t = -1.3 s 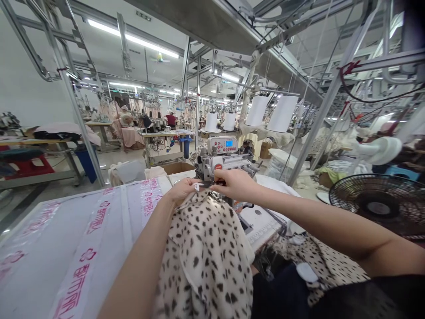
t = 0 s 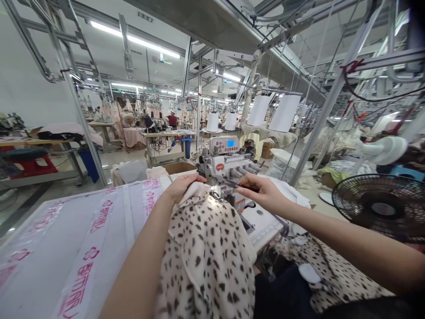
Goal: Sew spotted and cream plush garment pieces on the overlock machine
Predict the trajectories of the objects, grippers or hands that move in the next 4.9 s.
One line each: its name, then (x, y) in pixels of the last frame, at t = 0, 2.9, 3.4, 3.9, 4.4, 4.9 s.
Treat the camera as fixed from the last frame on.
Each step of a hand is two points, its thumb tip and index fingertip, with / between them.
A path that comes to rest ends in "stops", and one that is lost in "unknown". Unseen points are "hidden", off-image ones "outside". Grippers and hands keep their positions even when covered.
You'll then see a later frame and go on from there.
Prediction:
spotted and cream plush garment: (209, 248) (206, 246) (208, 270) (194, 262) (198, 257) (197, 254)
dark thread snips: (236, 185) hidden (273, 191) (278, 197) stops
left hand: (200, 174)/(204, 181) (166, 164)/(167, 174) (193, 203)/(180, 201) (176, 295)/(172, 286) (219, 308)/(209, 306) (209, 310)/(179, 301)

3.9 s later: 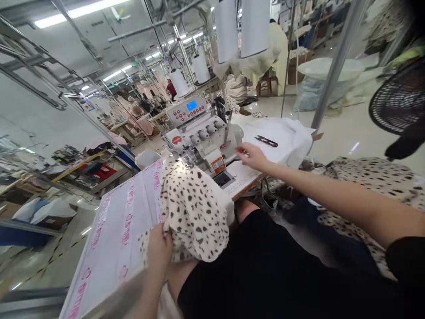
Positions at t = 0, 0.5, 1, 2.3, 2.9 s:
spotted and cream plush garment: (191, 213) (182, 212) (183, 210) (194, 222) (196, 223)
left hand: (169, 233)/(168, 230) (172, 239)/(169, 239) (184, 239)/(161, 237) (244, 293)/(245, 287) (252, 300)/(256, 293)
right hand: (238, 154)/(235, 151) (213, 236)/(211, 234) (221, 244)/(217, 241) (252, 297)/(261, 304) (259, 297)/(262, 306)

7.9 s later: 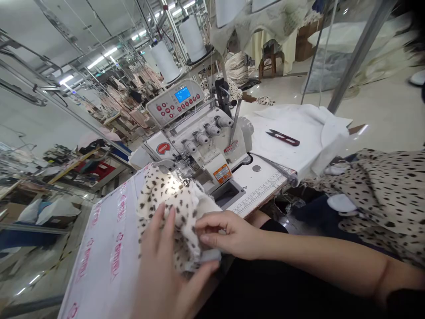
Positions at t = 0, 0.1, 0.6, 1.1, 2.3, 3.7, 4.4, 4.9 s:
spotted and cream plush garment: (176, 213) (176, 203) (190, 208) (187, 209) (186, 208) (179, 215) (178, 214) (175, 211)
left hand: (197, 259)/(181, 219) (193, 223)/(174, 193) (190, 210)/(196, 196) (184, 202)/(194, 189) (185, 202)/(190, 188) (165, 241)/(165, 234) (202, 229)/(188, 214) (212, 223)/(214, 218)
right hand: (201, 239)/(196, 239) (203, 233)/(189, 226) (205, 224)/(212, 228) (201, 211)/(215, 215) (200, 206)/(214, 212) (208, 226)/(211, 227) (207, 240)/(206, 243) (210, 242)/(218, 251)

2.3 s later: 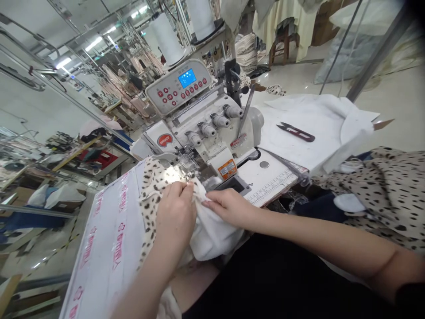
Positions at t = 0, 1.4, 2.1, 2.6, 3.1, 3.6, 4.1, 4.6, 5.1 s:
spotted and cream plush garment: (189, 204) (181, 211) (180, 212) (176, 208) (178, 207) (187, 207) (190, 212) stops
left hand: (188, 198)/(193, 183) (167, 237)/(166, 230) (206, 230)/(192, 213) (218, 224)/(219, 218) (209, 218)/(209, 210) (198, 202)/(188, 189) (188, 199)/(187, 188) (192, 197)/(197, 187) (197, 195)/(191, 194)
right hand: (204, 203)/(218, 209) (212, 225)/(215, 225) (210, 238)/(209, 241) (213, 240)/(221, 249) (215, 234)/(223, 243) (207, 214)/(212, 222) (206, 214)/(217, 221) (207, 217)/(219, 222) (206, 211)/(220, 219)

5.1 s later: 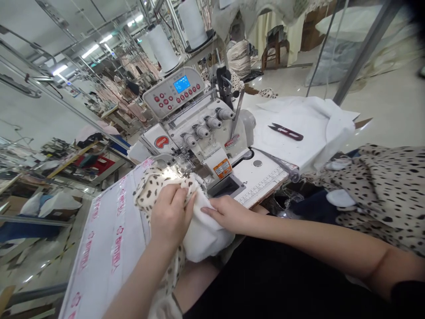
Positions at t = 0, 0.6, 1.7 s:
spotted and cream plush garment: (186, 208) (185, 207) (176, 201)
left hand: (193, 193)/(188, 192) (188, 195)/(193, 189) (196, 200)/(198, 202)

